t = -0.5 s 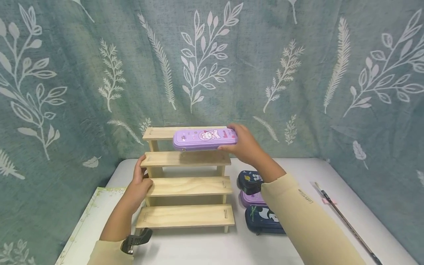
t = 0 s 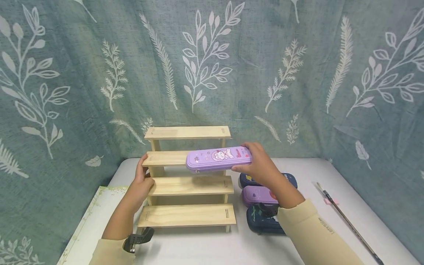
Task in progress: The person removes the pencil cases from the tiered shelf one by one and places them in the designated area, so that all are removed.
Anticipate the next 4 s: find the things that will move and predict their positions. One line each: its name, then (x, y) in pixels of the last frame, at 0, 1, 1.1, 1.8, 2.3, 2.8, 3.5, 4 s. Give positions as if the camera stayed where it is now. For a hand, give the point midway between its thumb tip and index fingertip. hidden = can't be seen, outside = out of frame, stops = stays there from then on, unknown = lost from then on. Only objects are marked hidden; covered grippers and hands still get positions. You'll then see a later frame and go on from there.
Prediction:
purple pencil case with white bunny cartoon: (219, 158) (254, 187) (258, 191) (284, 213) (293, 229) (296, 238) (295, 240) (292, 238)
right hand: (241, 155) (274, 185) (278, 188) (303, 210) (312, 223) (317, 230) (316, 236) (312, 234)

